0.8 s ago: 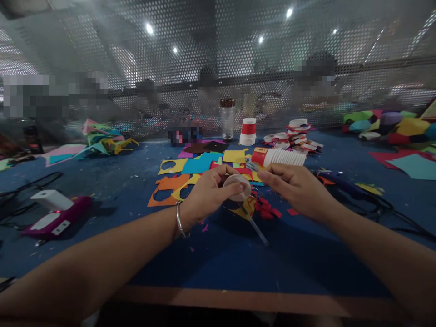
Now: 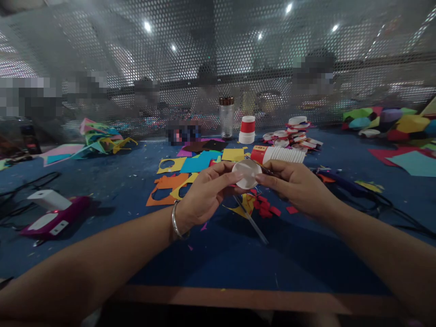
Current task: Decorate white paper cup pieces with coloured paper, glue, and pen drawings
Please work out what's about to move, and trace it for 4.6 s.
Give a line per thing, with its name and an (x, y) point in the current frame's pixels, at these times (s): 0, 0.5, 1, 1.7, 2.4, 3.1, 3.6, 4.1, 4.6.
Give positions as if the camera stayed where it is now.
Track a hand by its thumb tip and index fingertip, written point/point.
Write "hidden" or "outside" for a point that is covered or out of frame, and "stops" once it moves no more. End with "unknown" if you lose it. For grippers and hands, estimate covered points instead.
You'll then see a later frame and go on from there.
white paper cup base: (247, 174) (244, 173) (240, 176) (241, 176) (243, 179) (245, 179) (255, 176) (256, 183) (247, 197)
small metal thread snips: (264, 169) (266, 168) (255, 167) (256, 168) (258, 170) (256, 165) (264, 163) (266, 167) (259, 169)
left hand: (249, 175)/(243, 172) (255, 180)/(236, 181) (248, 168)/(245, 174) (250, 175)/(254, 180) (252, 176)/(255, 184) (245, 167)/(242, 173) (255, 183)/(245, 181) (251, 176)/(254, 183) (244, 197)/(253, 183)
right hand: (249, 178)/(256, 181) (250, 173)/(262, 182) (251, 174)/(262, 186) (252, 177)/(269, 189) (256, 179)/(276, 192) (257, 163)/(269, 181) (253, 169)/(263, 177) (249, 179)/(260, 184) (246, 186)/(262, 189)

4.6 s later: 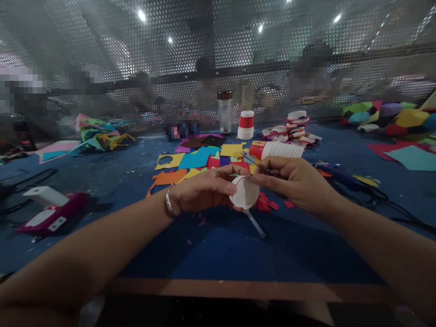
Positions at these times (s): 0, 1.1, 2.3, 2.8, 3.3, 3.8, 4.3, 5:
white paper cup base: (245, 192) (231, 168) (232, 165) (235, 166) (234, 166) (228, 178) (237, 196) (240, 195)
small metal thread snips: (256, 163) (247, 176) (246, 179) (247, 174) (249, 175) (250, 167) (252, 176) (255, 164)
left hand: (241, 191)/(251, 177) (238, 182)/(236, 157) (239, 182)/(234, 155) (240, 182)/(238, 157) (238, 181)/(243, 157) (238, 181)/(235, 182) (257, 207)/(248, 205) (262, 199)/(249, 200)
right hand: (244, 180)/(260, 183) (243, 183)/(252, 191) (242, 182)/(262, 196) (246, 175)/(263, 192) (248, 174)/(269, 193) (246, 172)/(259, 186) (239, 189)/(245, 191) (243, 177)/(254, 186)

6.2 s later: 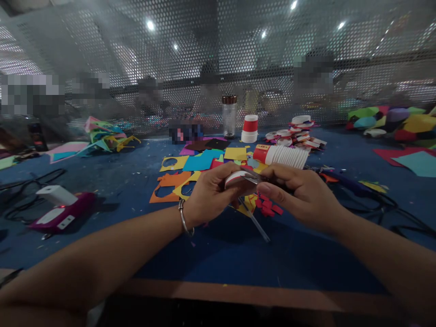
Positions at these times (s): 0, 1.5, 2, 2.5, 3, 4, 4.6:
white paper cup base: (239, 180) (242, 185) (240, 185) (237, 181) (246, 178) (252, 179) (251, 178)
small metal thread snips: (256, 180) (257, 177) (256, 174) (256, 161) stops
left hand: (253, 187)/(247, 187) (265, 190)/(254, 191) (264, 189)/(248, 191) (258, 184)/(247, 179) (248, 177)/(252, 170) (243, 169)/(258, 173) (256, 192)/(252, 170)
right hand: (254, 185)/(258, 194) (252, 186)/(269, 196) (251, 180)/(264, 194) (255, 167)/(271, 184) (256, 164)/(262, 181) (251, 167)/(259, 180) (249, 167)/(256, 178)

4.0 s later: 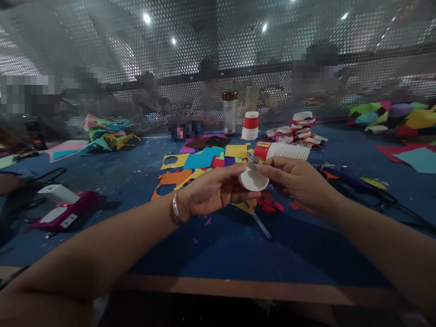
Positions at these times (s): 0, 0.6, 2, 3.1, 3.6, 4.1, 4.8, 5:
white paper cup base: (253, 177) (253, 176) (253, 172) (263, 201) (262, 205) stops
small metal thread snips: (255, 161) (256, 160) (259, 162) (260, 183) (262, 173) (277, 156) (280, 158) (279, 160)
dark purple paper piece: (230, 161) (230, 161) (230, 161) (230, 161) (230, 161) (230, 161) (226, 154) (227, 145)
left hand: (245, 167)/(259, 170) (258, 189)/(254, 167) (250, 164)/(259, 173) (208, 163)/(212, 164) (187, 167)/(193, 167) (233, 166)/(225, 163) (228, 161)/(220, 159) (228, 160)/(221, 153)
right hand: (253, 165)/(260, 178) (251, 164)/(257, 175) (255, 166)/(259, 177) (256, 195)/(272, 200) (256, 180)/(270, 187) (266, 161)/(275, 168) (267, 164)/(278, 169) (263, 164)/(277, 170)

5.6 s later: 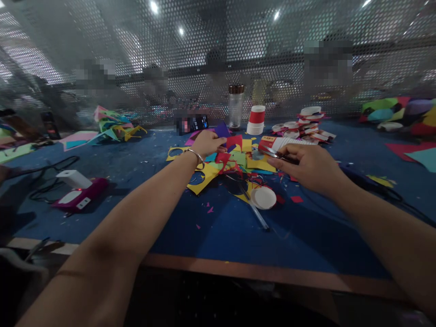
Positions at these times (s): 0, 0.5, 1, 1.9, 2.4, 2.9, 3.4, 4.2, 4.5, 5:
small metal thread snips: (278, 155) (278, 156) (282, 153) (284, 151) (284, 153) (283, 151) (283, 150) (281, 146) (280, 145) (284, 147)
dark purple paper piece: (221, 132) (214, 122) (240, 135) (244, 134) (255, 138) (256, 137) (258, 137) stops
left hand: (227, 141)/(221, 144) (217, 127)/(213, 134) (243, 140)/(236, 143) (245, 138)/(240, 144) (258, 142)/(255, 148) (259, 142)/(255, 149) (265, 143)/(262, 148) (263, 139)/(255, 150) (263, 140)/(253, 150) (268, 146)/(264, 151)
right hand: (266, 160)/(279, 166) (262, 159)/(279, 167) (265, 153)/(275, 166) (268, 149)/(278, 165) (267, 149)/(281, 167) (269, 148)/(285, 168) (269, 148)/(289, 168) (270, 149)/(295, 166) (275, 147)/(292, 165) (275, 149)/(287, 167)

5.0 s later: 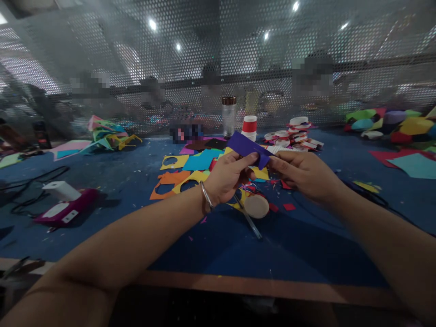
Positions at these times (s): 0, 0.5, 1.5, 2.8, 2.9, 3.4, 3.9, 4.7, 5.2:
dark purple paper piece: (248, 149) (249, 149) (257, 155) (257, 160) (257, 159) (263, 159) (261, 159) (266, 165) (270, 172)
left hand: (259, 155)/(254, 160) (260, 156)/(259, 164) (256, 154)/(253, 164) (263, 161)/(260, 163) (264, 163)/(261, 164) (261, 158)/(257, 166) (259, 160)/(257, 165) (265, 160)/(261, 162) (259, 163)/(259, 166)
right hand: (263, 159)/(276, 175) (261, 162)/(281, 174) (263, 160)/(279, 175) (259, 162)/(276, 176) (259, 161)/(274, 176) (262, 163)/(280, 175) (262, 163)/(276, 177) (260, 165)/(275, 178) (259, 162)/(264, 176)

